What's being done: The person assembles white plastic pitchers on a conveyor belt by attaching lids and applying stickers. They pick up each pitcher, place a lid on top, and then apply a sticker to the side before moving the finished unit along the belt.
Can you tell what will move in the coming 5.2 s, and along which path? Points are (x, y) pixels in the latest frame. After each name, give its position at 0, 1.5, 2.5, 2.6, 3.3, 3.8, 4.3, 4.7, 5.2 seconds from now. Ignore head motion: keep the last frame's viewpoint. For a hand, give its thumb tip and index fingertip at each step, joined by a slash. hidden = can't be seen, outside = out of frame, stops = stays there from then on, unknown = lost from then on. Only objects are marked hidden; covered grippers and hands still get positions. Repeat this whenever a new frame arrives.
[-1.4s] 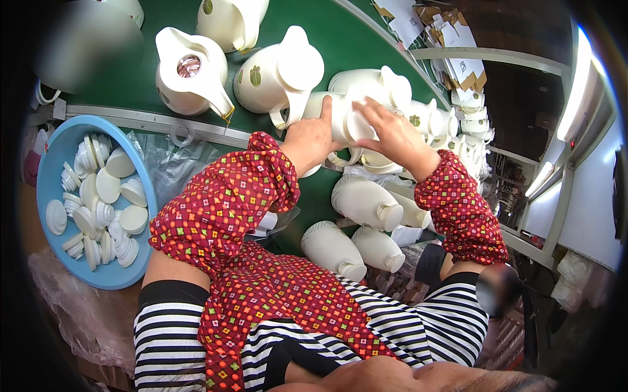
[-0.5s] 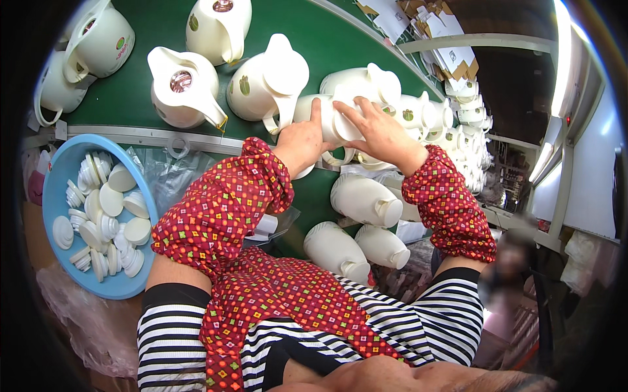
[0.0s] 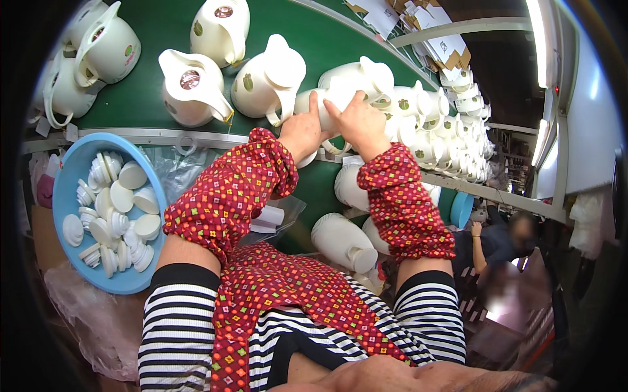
white round screw lid: hidden (205, 71) (210, 72) (210, 73) (206, 72) (206, 73) (205, 75) (218, 74) (211, 75)
left hand: (331, 133)/(308, 96) (223, 108)/(192, 65) (224, 110)/(194, 66) (224, 113)/(193, 66) (226, 112)/(196, 67) stops
right hand: (325, 104)/(360, 102) (232, 87)/(197, 61) (201, 84)/(228, 50) (208, 83)/(221, 53) (223, 92)/(199, 68) (236, 94)/(193, 88) (230, 92)/(195, 74) (238, 97)/(227, 53) (227, 99)/(203, 61)

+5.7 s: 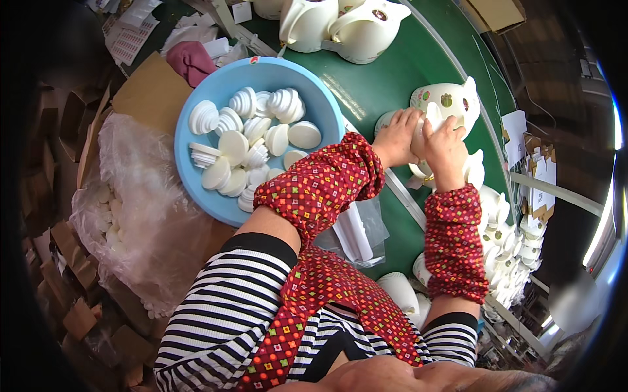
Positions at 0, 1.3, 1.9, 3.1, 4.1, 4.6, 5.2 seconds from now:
white round screw lid: hidden (288, 142) (382, 126) (401, 103) (396, 18) stops
white plastic pitcher: (367, 31) (367, 31) (367, 31) (367, 31) (378, 39) stops
left hand: (416, 159)/(418, 115) (284, 156)/(290, 125) (382, 148)/(385, 108) (403, 121)/(398, 79) (359, 38)/(351, 29) stops
right hand: (426, 120)/(450, 123) (462, 110)/(474, 101) (473, 122)/(476, 94) (447, 95)/(473, 82) (408, 34)/(381, 5) (391, 27)/(397, 1) (401, 33)/(389, 7)

